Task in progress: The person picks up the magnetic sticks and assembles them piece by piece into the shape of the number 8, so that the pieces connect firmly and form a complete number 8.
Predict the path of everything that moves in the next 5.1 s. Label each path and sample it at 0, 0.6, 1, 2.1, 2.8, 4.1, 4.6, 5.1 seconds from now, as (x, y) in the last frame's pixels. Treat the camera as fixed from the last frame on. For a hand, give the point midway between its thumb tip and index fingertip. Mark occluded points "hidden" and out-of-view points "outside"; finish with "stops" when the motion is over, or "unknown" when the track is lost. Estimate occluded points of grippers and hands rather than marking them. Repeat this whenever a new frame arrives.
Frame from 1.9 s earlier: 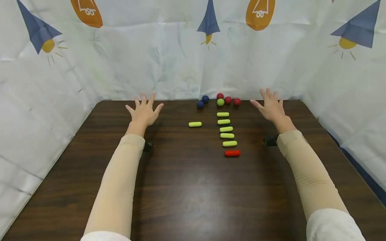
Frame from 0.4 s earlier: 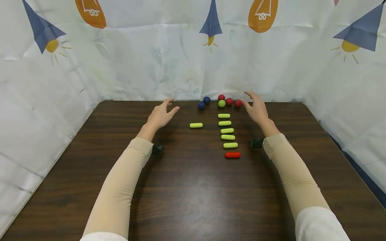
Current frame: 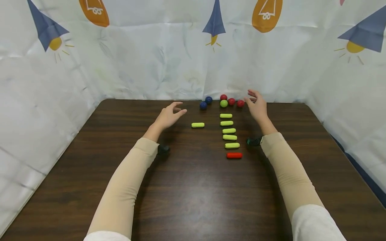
yellow-green magnetic stick: (198, 125) (198, 125) (198, 125) (198, 125) (198, 124) (188, 119) (184, 117) (180, 116)
red magnetic ball: (241, 104) (241, 104) (241, 104) (241, 103) (241, 103) (241, 101) (238, 103) (230, 106)
left hand: (178, 105) (185, 114) (188, 117) (190, 124) (189, 125) (179, 119) (175, 117) (172, 115)
right hand: (242, 92) (239, 97) (238, 99) (236, 101) (236, 101) (235, 100) (232, 101) (223, 104)

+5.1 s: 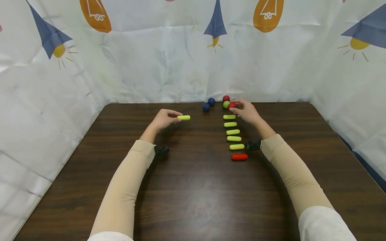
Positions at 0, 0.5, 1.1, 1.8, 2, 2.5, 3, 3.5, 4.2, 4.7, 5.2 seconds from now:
yellow-green magnetic stick: (183, 118) (184, 116) (186, 115) (188, 115) (188, 116) (191, 118) (192, 119) (192, 120) stops
red magnetic ball: (233, 107) (222, 110) (210, 115) (203, 116) (203, 117) (204, 118) stops
left hand: (175, 117) (175, 117) (176, 115) (179, 115) (179, 116) (182, 118) (183, 118) (184, 119) (185, 120) (185, 121) (185, 117)
right hand: (226, 105) (215, 110) (203, 115) (195, 116) (196, 117) (197, 118) (196, 119) stops

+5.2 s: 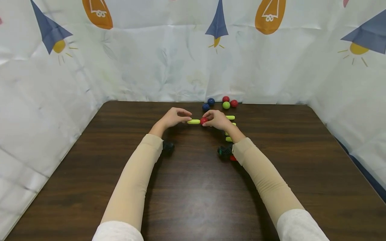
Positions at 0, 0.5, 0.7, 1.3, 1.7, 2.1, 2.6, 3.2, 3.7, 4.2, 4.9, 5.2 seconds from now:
blue magnetic ball: (206, 107) (206, 107) (206, 107) (206, 107) (206, 107) (207, 106) (205, 106) (197, 102) (190, 104) (182, 108) (179, 115) (180, 116)
left hand: (185, 117) (188, 108) (190, 106) (196, 102) (201, 104) (202, 106) (201, 105) (192, 102) (184, 103) (176, 108) (173, 114) (174, 116)

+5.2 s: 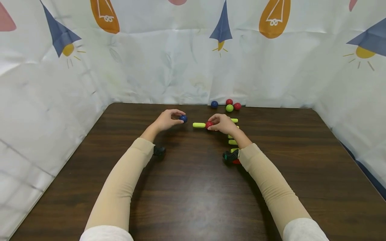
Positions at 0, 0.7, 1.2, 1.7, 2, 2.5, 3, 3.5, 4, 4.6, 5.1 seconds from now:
right hand: (203, 125) (201, 123) (200, 123) (199, 123) (199, 123) (199, 123) (205, 117) (220, 115) (226, 119) stops

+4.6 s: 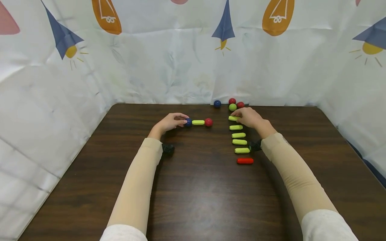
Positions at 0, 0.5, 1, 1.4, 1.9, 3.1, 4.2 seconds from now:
yellow-green magnetic stick: (235, 118) (234, 117) (232, 115) (223, 115) (210, 115) (191, 131) (189, 131)
right hand: (229, 118) (229, 116) (227, 115) (218, 115) (205, 115) (185, 130) (182, 129)

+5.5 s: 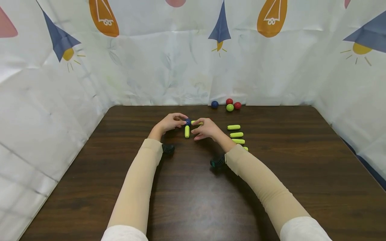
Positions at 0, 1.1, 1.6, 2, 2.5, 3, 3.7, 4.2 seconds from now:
right hand: (186, 128) (217, 106) (232, 104) (234, 105) (232, 104) (233, 105) (236, 102) (238, 102)

